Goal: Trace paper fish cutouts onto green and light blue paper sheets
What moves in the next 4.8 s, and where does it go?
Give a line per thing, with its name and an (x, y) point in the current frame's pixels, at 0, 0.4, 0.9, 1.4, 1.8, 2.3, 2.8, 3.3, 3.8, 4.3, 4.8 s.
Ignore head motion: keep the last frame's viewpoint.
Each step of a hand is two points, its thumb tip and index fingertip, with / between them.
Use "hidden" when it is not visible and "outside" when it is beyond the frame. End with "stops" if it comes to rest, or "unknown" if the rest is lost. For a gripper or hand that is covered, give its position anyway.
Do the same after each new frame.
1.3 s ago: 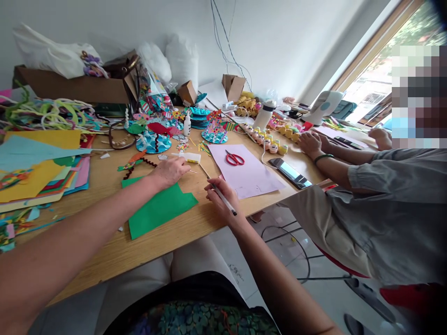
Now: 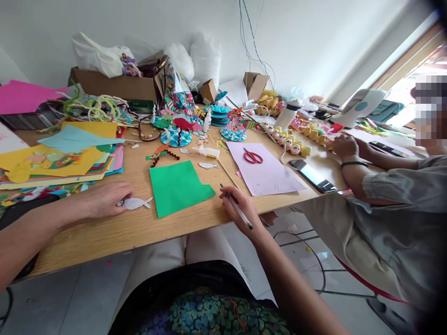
clear pen with black tip: (237, 207) (238, 207) (237, 208) (217, 214) (191, 216) (185, 212) (184, 211) (186, 212) (207, 201) (214, 203) (209, 204)
white paper fish cutout with drawn eye: (134, 203) (141, 195) (175, 201) (177, 201) (172, 205) (170, 206) (168, 206) (168, 207) (172, 205) stops
left hand: (124, 203)/(126, 204) (130, 199)/(132, 197) (162, 204)/(164, 204) (165, 207)/(166, 206) (163, 201)/(166, 203) (146, 213)/(163, 217) (146, 219)/(164, 219) (145, 220)/(164, 220) (141, 220)/(164, 219) (140, 216)/(166, 212) (164, 201)/(173, 204)
right hand: (224, 198)/(219, 192) (226, 197)/(220, 191) (224, 199)/(218, 193) (205, 204)/(197, 200) (183, 208)/(172, 202) (175, 208)/(169, 201) (176, 209)/(169, 200) (178, 209)/(170, 200) (194, 200)/(190, 190) (202, 200)/(197, 191) (196, 201)/(191, 193)

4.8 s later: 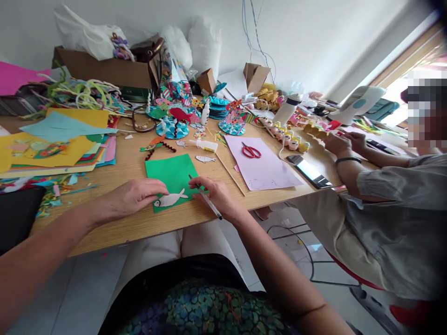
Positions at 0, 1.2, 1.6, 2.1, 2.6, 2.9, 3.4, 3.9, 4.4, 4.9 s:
clear pen with black tip: (206, 198) (183, 205) (183, 205) (183, 204) (183, 204) (184, 204) (182, 205) (182, 205) (220, 178) (210, 186)
left hand: (159, 195)/(168, 198) (135, 211)/(156, 214) (132, 211)/(156, 213) (127, 210)/(153, 212) (134, 212)/(155, 214) (135, 211)/(155, 215) (131, 214)/(157, 214) (144, 206)/(166, 208) (160, 202)/(173, 209) (165, 200)/(181, 203)
right hand: (192, 195)/(187, 187) (173, 202)/(163, 196) (172, 203)/(164, 197) (173, 203)/(164, 197) (172, 202)/(164, 197) (173, 204)/(164, 197) (174, 203)/(164, 197) (173, 203)/(164, 197) (197, 175)/(195, 175) (195, 191)/(193, 191)

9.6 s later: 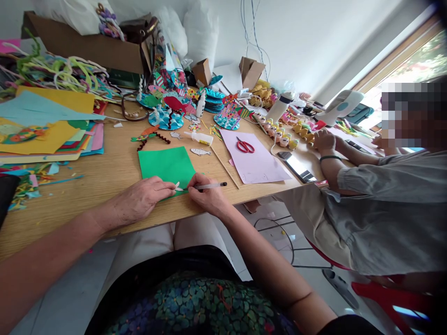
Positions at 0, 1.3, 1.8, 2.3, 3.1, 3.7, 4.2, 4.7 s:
clear pen with black tip: (207, 186) (208, 184) (204, 183) (205, 179) (198, 179) (200, 181) (203, 175) (198, 173)
right hand: (191, 189)/(191, 191) (192, 190)/(192, 192) (188, 189)/(189, 191) (190, 188)/(190, 189) (184, 188)/(184, 189) (186, 188)/(185, 189) (190, 182)/(188, 182) (187, 181)/(185, 180)

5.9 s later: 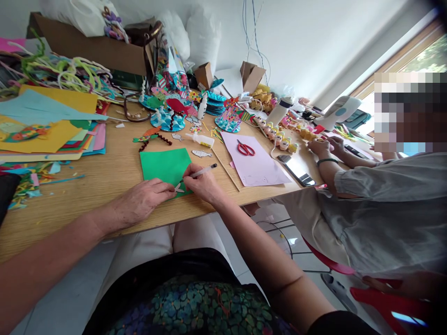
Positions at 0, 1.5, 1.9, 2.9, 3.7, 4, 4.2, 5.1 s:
clear pen with black tip: (198, 173) (183, 174) (201, 181) (193, 188) (190, 190) (191, 181) (194, 181) (189, 193)
white paper fish cutout with drawn eye: (177, 189) hidden (172, 192) (171, 192) stops
left hand: (162, 195)/(178, 197) (155, 198)/(172, 198) (154, 198)/(173, 198) (155, 198)/(173, 197) (157, 196)/(172, 199) (162, 195)/(170, 201) stops
right hand: (187, 181)/(186, 181) (171, 184)/(170, 186) (187, 190)/(185, 190) (180, 191)/(180, 193) (178, 193)/(178, 196) (180, 190)/(179, 193) (178, 189)/(178, 194) (173, 197)/(173, 202)

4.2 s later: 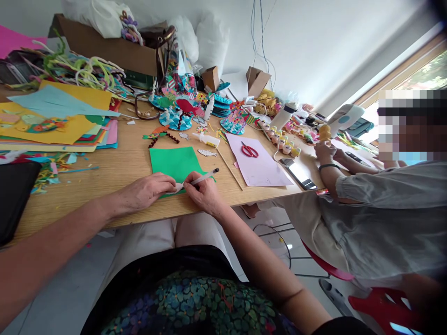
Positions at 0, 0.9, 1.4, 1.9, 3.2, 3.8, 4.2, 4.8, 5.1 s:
clear pen with black tip: (201, 178) (197, 188) (193, 186) (199, 182) (191, 182) (189, 183) (209, 176) (196, 182) (207, 166)
right hand: (186, 184)/(186, 189) (181, 191)/(181, 196) (178, 190)/(177, 195) (181, 189)/(180, 193) (174, 189)/(175, 194) (171, 190)/(171, 195) (188, 180)/(188, 184) (181, 180)/(179, 181) (188, 174)/(189, 175)

